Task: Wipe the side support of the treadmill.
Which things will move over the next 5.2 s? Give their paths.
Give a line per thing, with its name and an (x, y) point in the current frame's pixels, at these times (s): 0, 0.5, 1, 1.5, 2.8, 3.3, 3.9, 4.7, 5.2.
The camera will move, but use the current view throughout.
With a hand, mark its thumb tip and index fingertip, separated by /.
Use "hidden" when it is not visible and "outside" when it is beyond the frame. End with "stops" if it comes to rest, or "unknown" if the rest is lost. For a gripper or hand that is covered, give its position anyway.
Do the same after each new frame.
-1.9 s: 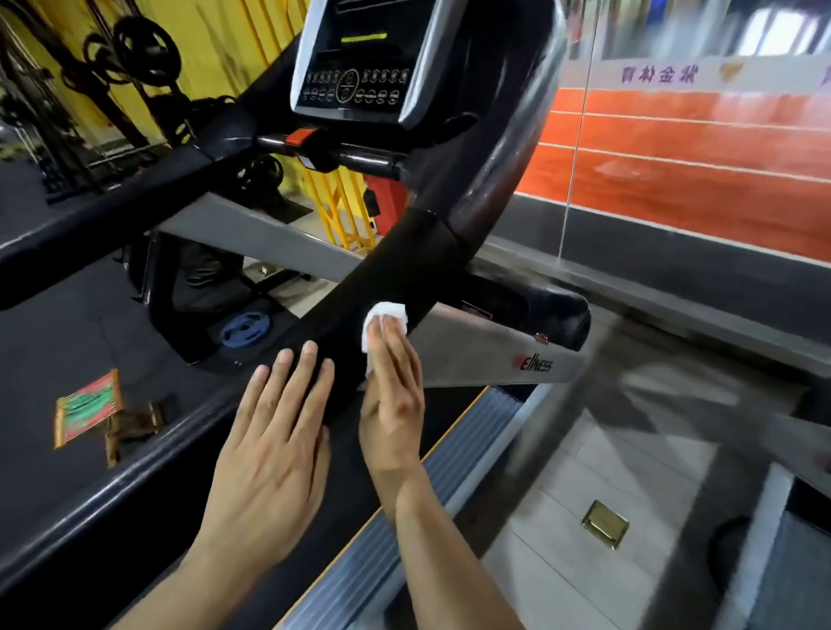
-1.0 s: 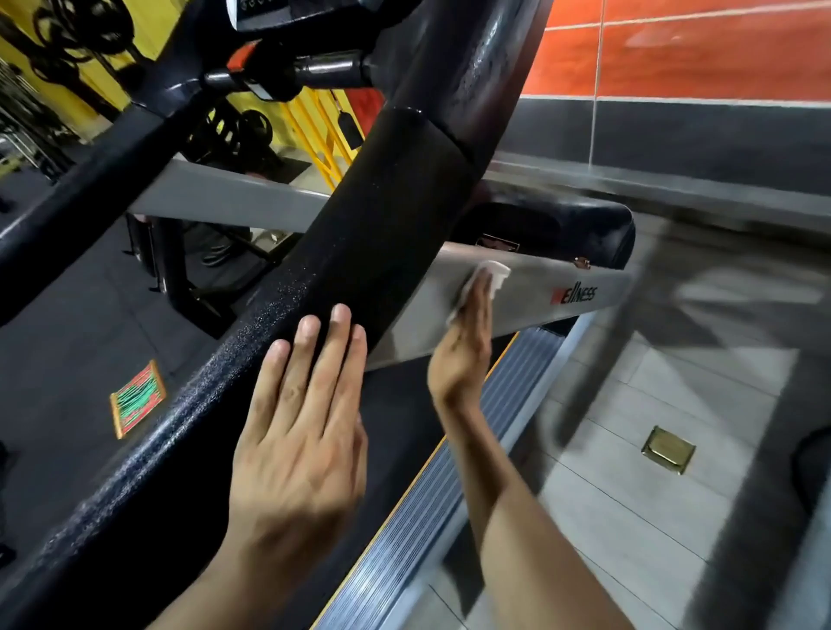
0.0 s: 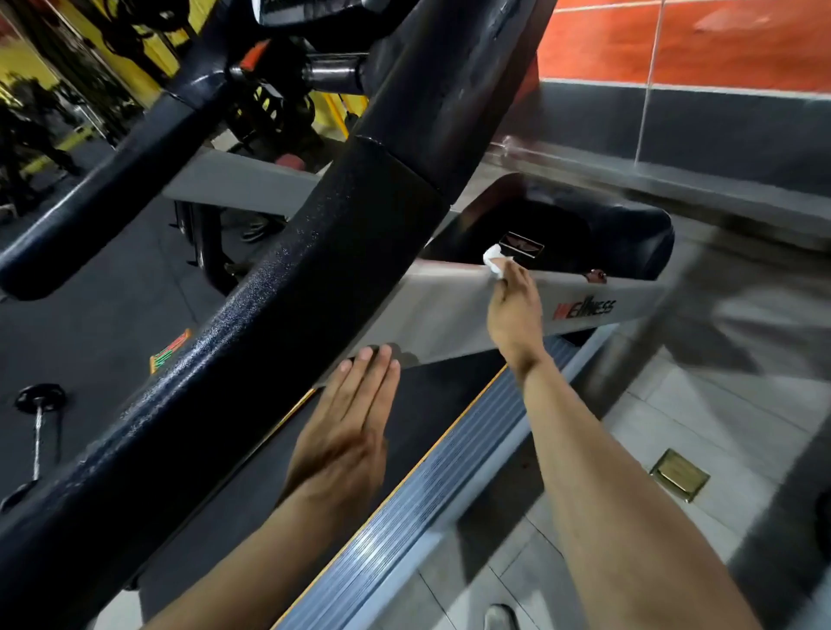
white cleaning wipe: (496, 260) (526, 273) (500, 345) (537, 306) (509, 294) (474, 317) (508, 293) (569, 281) (536, 322)
left hand: (368, 422)/(384, 360) (367, 410)/(384, 345) (359, 400)/(383, 348) (400, 383)/(419, 332) (444, 343)/(456, 305) (456, 343)/(461, 310) (499, 310)/(501, 273) stops
right hand: (503, 282)/(491, 261) (518, 291)/(528, 264) (481, 349)/(504, 324) (519, 319)/(537, 300) (499, 326)/(500, 294) (472, 344)/(470, 324) (500, 326)/(503, 296) (567, 294)/(565, 270) (525, 335)/(544, 321)

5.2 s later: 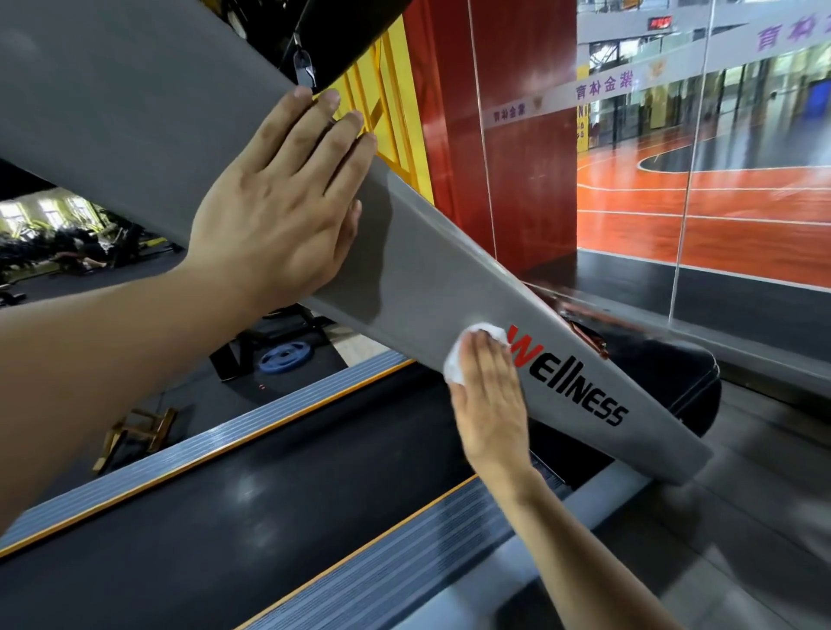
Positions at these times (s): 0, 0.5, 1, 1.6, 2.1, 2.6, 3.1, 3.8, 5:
white cleaning wipe: (473, 347) (430, 321) (455, 256) (480, 257) (494, 324) (510, 324) (516, 321) (562, 390) (586, 336)
left hand: (362, 187)/(360, 110) (362, 187)/(361, 112) (367, 190)/(372, 108) (440, 250)/(442, 183) (487, 295)/(494, 238) (487, 293)/(495, 238) (486, 290)/(494, 238) (488, 289)/(493, 240) (524, 321)/(530, 272)
right hand: (460, 378)/(478, 332) (420, 357)/(436, 309) (434, 294)/(455, 243) (487, 264)/(477, 243) (471, 358)/(489, 313) (489, 355)/(508, 314) (497, 353)/(519, 313) (540, 421)/(571, 386) (596, 358)/(586, 323)

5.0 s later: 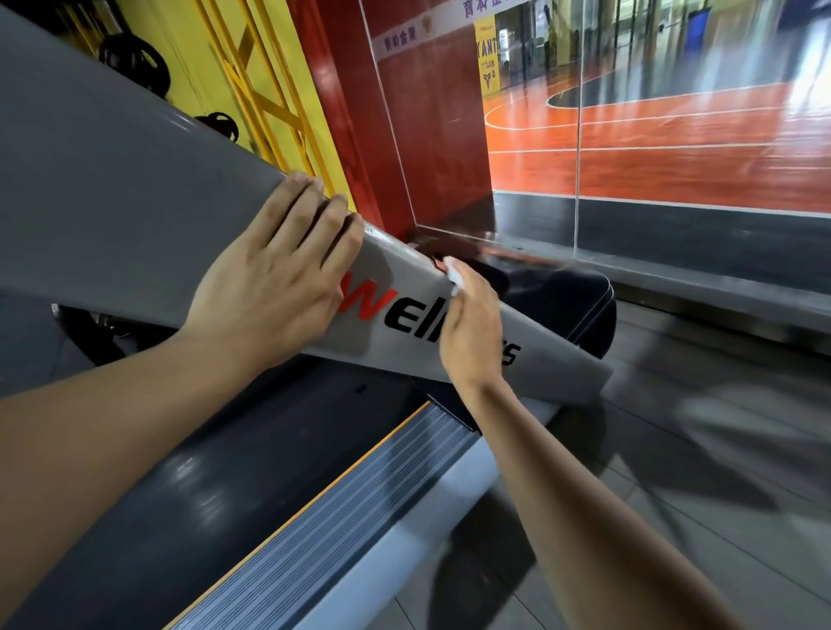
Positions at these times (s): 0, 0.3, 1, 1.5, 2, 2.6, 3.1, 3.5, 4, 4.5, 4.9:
white cleaning wipe: (453, 271) (383, 287) (419, 325) (431, 341) (440, 350) (503, 315) (537, 318) (502, 323) (482, 357) (480, 366) (460, 362)
left hand: (344, 260)/(346, 193) (345, 256)/(342, 196) (348, 261)/(348, 200) (349, 263)/(348, 199) (373, 275)/(384, 223) (438, 305)/(447, 256) (448, 313)/(460, 266) (444, 314)/(458, 269) (445, 319)/(459, 272) stops
right hand: (465, 295)/(452, 257) (376, 337)/(384, 287) (401, 363)/(420, 321) (435, 380)/(439, 332) (438, 386)/(453, 343) (492, 340)/(511, 306) (537, 326)/(527, 310) (496, 358)/(514, 318) (471, 384)/(493, 347) (472, 407)/(489, 360) (455, 389)/(467, 355)

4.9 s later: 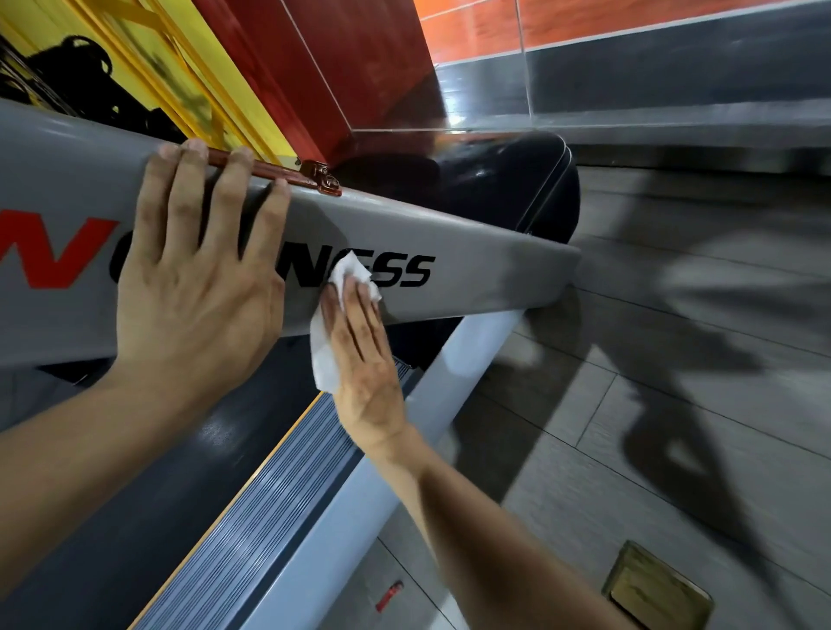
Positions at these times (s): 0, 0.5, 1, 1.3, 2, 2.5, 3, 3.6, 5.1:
white cleaning wipe: (341, 299) (467, 242) (507, 226) (537, 233) (441, 274) (516, 306) (427, 280) (454, 265) (573, 270)
left hand: (266, 248)/(259, 163) (377, 281)/(396, 212) (438, 264)/(446, 210) (458, 263)/(466, 216) (406, 274)/(428, 216) (410, 275)/(433, 215) (415, 278)/(433, 218) (422, 277)/(439, 219) (511, 283)/(521, 253)
right hand: (347, 336)/(346, 288) (456, 288)/(475, 226) (508, 234)/(490, 217) (533, 238)/(529, 224) (431, 306)/(446, 262) (501, 323)/(510, 305) (426, 317)/(427, 275) (457, 295)/(457, 254) (568, 275)/(573, 261)

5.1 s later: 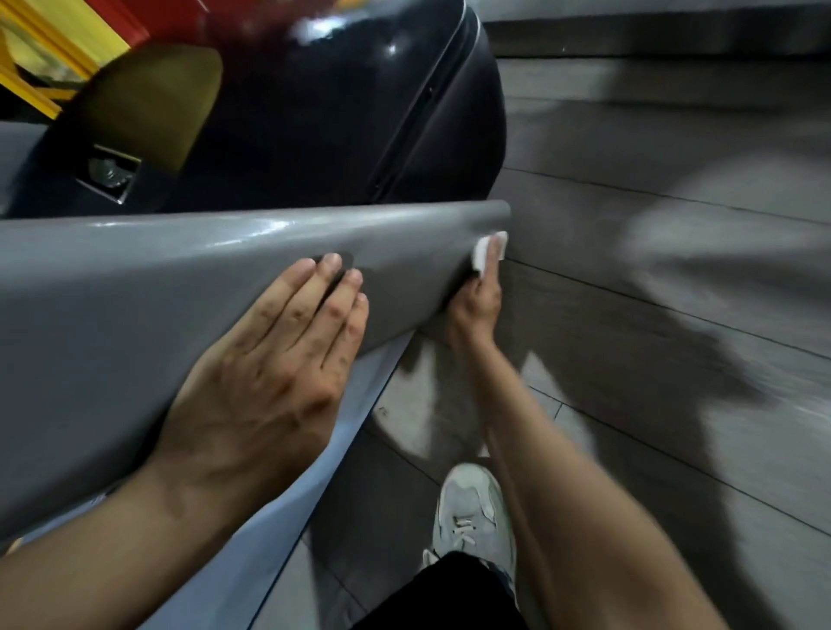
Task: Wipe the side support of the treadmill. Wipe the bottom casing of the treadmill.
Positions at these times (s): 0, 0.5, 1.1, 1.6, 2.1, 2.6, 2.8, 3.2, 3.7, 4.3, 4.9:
white cleaning wipe: (490, 251) (415, 296) (312, 332) (465, 296) (359, 291) (429, 254) (479, 262) (430, 368) (589, 200) hidden hidden
left hand: (322, 340)/(342, 267) (295, 348)/(315, 270) (227, 372)/(250, 278) (202, 372)/(236, 273) (210, 369)/(234, 269) (200, 383)/(231, 275) (221, 358)/(254, 251) (206, 380)/(232, 264) (361, 190)/(368, 82) unknown
right hand: (479, 261)/(489, 233) (409, 340)/(424, 273) (254, 406)/(266, 349) (442, 314)/(445, 287) (360, 343)/(359, 277) (426, 295)/(439, 241) (475, 269)/(484, 251) (430, 368)/(419, 363) (609, 164)/(563, 187) unknown

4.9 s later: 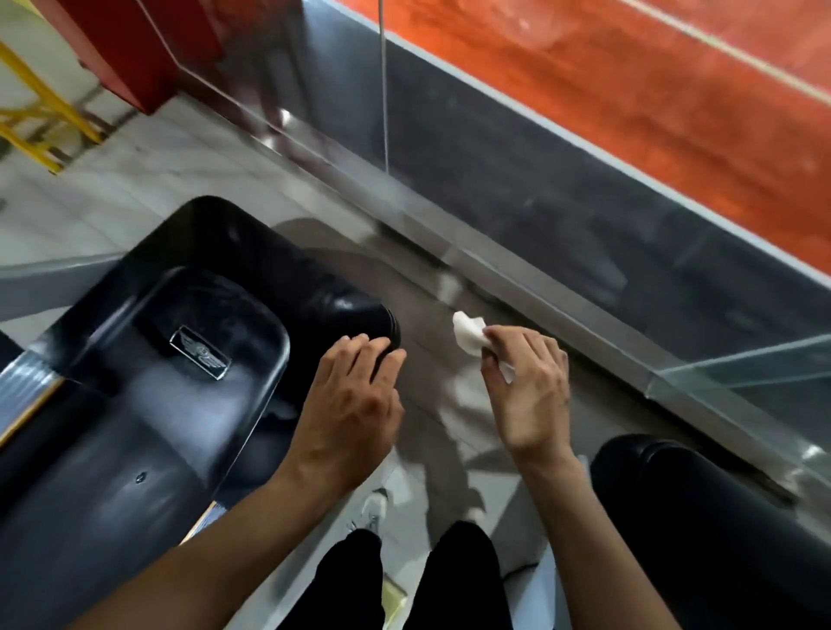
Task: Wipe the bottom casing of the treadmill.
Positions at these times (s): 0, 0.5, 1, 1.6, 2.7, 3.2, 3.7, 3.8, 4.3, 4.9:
white cleaning wipe: (474, 336) (455, 216) (248, 139) (122, 166) (146, 246) (167, 367) (159, 423) (188, 440) (115, 389) (120, 390)
left hand: (388, 390)/(391, 354) (378, 268)/(359, 252) (234, 249)/(209, 240) (171, 242)/(152, 255) (221, 260)/(227, 276) (236, 359)/(228, 380) (241, 375)/(225, 397) stops
right hand: (489, 358)/(488, 334) (485, 235)/(471, 207) (276, 141)/(246, 124) (131, 156)/(105, 162) (146, 239)/(137, 250) (158, 360)/(160, 365) (169, 403)/(168, 416) (196, 418)/(193, 435) (135, 374)/(125, 386) (144, 378)/(134, 387)

